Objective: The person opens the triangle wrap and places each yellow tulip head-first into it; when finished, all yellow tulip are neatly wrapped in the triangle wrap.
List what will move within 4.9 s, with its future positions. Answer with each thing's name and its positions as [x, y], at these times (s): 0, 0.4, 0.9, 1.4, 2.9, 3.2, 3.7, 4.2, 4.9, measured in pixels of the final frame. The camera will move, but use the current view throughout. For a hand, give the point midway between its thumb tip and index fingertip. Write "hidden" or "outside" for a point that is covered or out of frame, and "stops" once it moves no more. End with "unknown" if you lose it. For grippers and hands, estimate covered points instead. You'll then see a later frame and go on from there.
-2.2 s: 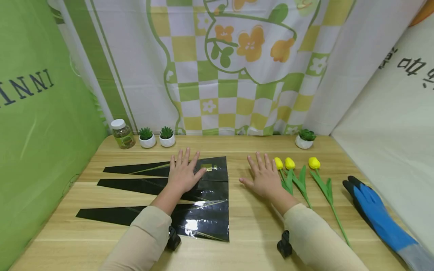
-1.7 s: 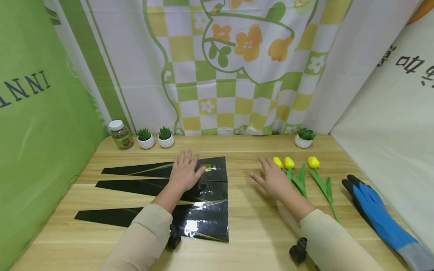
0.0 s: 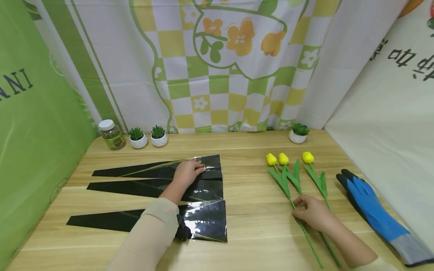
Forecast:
yellow tulip: [290, 200] [288, 193] [274, 155] [272, 144] [231, 162] [229, 163] [229, 163] [229, 163] [223, 168]
right hand: [295, 206] [291, 195] [272, 163] [264, 149] [228, 165] [228, 167] [242, 155] [244, 157] [236, 165]

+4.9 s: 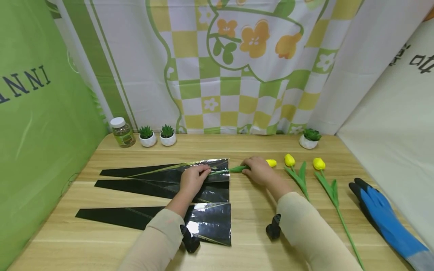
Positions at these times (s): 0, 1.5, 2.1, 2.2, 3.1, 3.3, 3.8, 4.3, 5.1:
yellow tulip: [231, 170] [222, 173] [211, 172] [208, 172] [189, 172] [186, 172] [181, 172] stops
right hand: [245, 168] [265, 165] [255, 165] [252, 164] [236, 166] [234, 167] [229, 168] [227, 169] [254, 173]

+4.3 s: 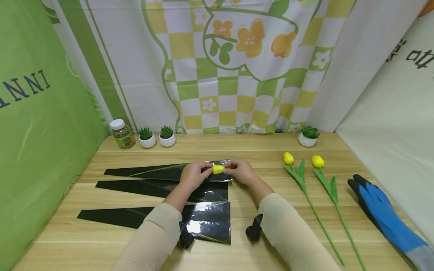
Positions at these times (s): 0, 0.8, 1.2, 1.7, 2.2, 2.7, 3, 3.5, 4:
yellow tulip: [178, 172] [179, 171] [178, 169] [178, 167] [178, 164] stops
yellow tulip: [307, 195] [307, 195] [307, 195] [307, 195] [309, 198] [308, 198] [308, 197] [303, 194] [285, 179]
black triangular flower wrap: [171, 172] [171, 170] [171, 169] [171, 167] [170, 164] stops
left hand: [217, 167] [218, 168] [217, 166] [217, 164] [216, 159] [215, 157] [212, 156] [206, 166] [212, 182]
right hand: [226, 168] [253, 172] [274, 181] [301, 195] [313, 202] [312, 205] [313, 204] [308, 201] [287, 190]

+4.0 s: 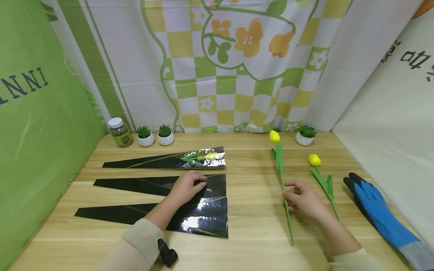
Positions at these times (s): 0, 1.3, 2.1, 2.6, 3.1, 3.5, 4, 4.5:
yellow tulip: [282, 178] [267, 163] [271, 163] [271, 165] [254, 170] [248, 173] [240, 174] [241, 176]
right hand: [285, 188] [265, 167] [268, 167] [262, 169] [245, 174] [241, 178] [243, 179] [254, 166]

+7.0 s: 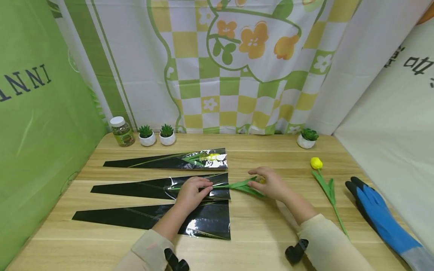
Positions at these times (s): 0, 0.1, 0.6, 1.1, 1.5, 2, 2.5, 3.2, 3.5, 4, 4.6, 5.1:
yellow tulip: [220, 187] [221, 187] [220, 187] [218, 186] [204, 187] [192, 187] [180, 187] [174, 188] [175, 187] [173, 182] stops
right hand: [251, 178] [258, 176] [270, 181] [266, 183] [256, 183] [245, 182] [232, 182] [226, 182] [234, 180] [270, 182] [327, 196] [334, 210]

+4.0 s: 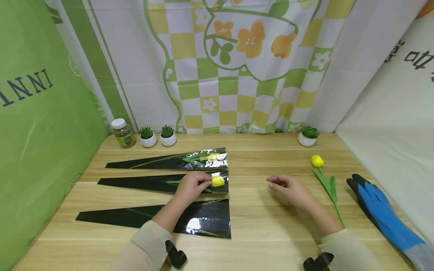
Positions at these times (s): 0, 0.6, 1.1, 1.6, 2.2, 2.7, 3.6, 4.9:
yellow tulip: [336, 203] [336, 203] [336, 204] [333, 204] [320, 196] [294, 178] [279, 172] [256, 184]
left hand: [216, 180] [215, 177] [213, 177] [217, 198] [224, 211] [230, 208] stops
right hand: [270, 181] [328, 194] [335, 207] [335, 209] [321, 198] [293, 183] [276, 179] [251, 189]

